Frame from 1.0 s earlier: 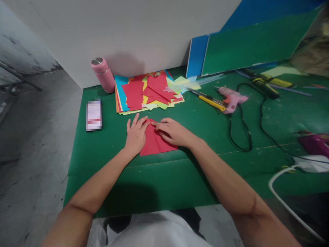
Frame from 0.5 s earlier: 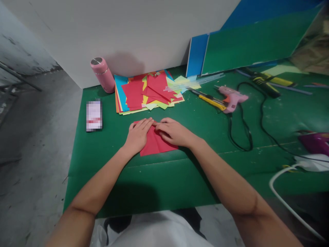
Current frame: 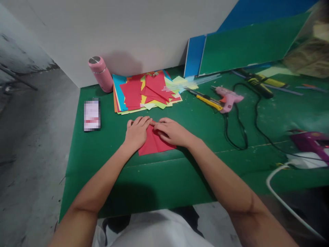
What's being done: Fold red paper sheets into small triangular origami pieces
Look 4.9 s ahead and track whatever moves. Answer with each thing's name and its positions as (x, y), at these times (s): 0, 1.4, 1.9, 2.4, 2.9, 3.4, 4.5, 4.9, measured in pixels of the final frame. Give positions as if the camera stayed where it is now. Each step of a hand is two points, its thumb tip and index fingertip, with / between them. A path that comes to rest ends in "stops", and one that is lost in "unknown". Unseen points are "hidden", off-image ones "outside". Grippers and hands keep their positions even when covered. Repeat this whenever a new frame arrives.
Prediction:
left hand: (144, 128)/(153, 120) (147, 132)/(154, 131) (142, 125)/(140, 117) (141, 128)/(146, 122) (149, 133)/(152, 133) (149, 133)/(153, 132) (151, 130)/(150, 132) (150, 131)/(149, 133)
right hand: (159, 132)/(154, 133) (167, 125)/(172, 132) (157, 131)/(150, 130) (157, 131)/(150, 129) (157, 131)/(150, 130) (157, 131)/(150, 129) (157, 132)/(151, 132) (157, 132)/(150, 132)

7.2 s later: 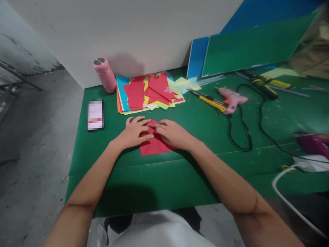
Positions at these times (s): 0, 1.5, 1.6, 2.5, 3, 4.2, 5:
left hand: (154, 136)/(150, 135) (149, 126)/(153, 125) (149, 127)/(153, 126) (146, 127)/(153, 122) (146, 128)/(154, 122) (151, 131)/(158, 128) (152, 132)/(159, 132)
right hand: (158, 134)/(156, 134) (160, 133)/(156, 135) (160, 133)/(155, 135) (161, 133)/(155, 134) (161, 133)/(158, 130) (165, 122)/(163, 118) (166, 125)/(161, 127)

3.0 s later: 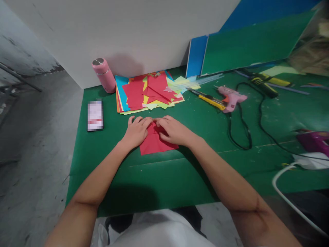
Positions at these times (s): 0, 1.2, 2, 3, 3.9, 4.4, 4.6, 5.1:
left hand: (145, 128)/(153, 121) (151, 131)/(158, 127) (152, 132)/(158, 131) (149, 131)/(157, 125) (150, 132)/(158, 126) (151, 132)/(155, 125) stops
right hand: (161, 132)/(158, 130) (164, 122)/(163, 118) (165, 124)/(161, 127) stops

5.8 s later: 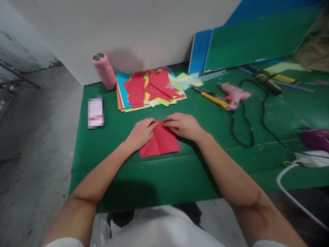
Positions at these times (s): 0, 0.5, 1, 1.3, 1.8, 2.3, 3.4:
right hand: (167, 124)/(163, 126) (167, 124)/(163, 127) (167, 124)/(162, 127) (167, 124)/(162, 127) (167, 123)/(155, 121) (178, 120)/(165, 124) (158, 133)/(155, 128)

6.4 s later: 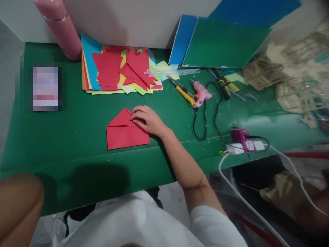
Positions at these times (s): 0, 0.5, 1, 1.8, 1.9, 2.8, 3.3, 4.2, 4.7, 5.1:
right hand: (133, 119)/(131, 122) (133, 120)/(131, 122) (133, 120)/(130, 121) (135, 115)/(127, 112) (135, 114)/(126, 111) stops

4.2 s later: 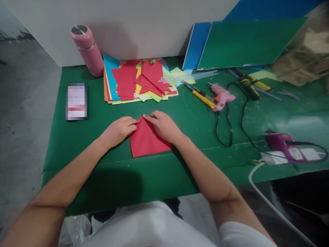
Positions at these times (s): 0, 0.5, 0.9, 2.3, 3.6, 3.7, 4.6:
red paper sheet: (148, 137) (148, 137) (148, 137) (148, 138) (148, 137) (148, 136) (144, 122)
left hand: (135, 127)/(135, 132) (136, 127)/(135, 131) (135, 127)/(135, 132) (136, 129)/(131, 133) (140, 129)/(142, 128) (141, 130)/(142, 128) (146, 147)/(153, 145)
right hand: (152, 120)/(143, 116) (152, 120)/(143, 116) (152, 120)/(143, 116) (153, 121)/(141, 117) (153, 120)/(146, 118) (153, 120)/(146, 120) (150, 133)/(136, 126)

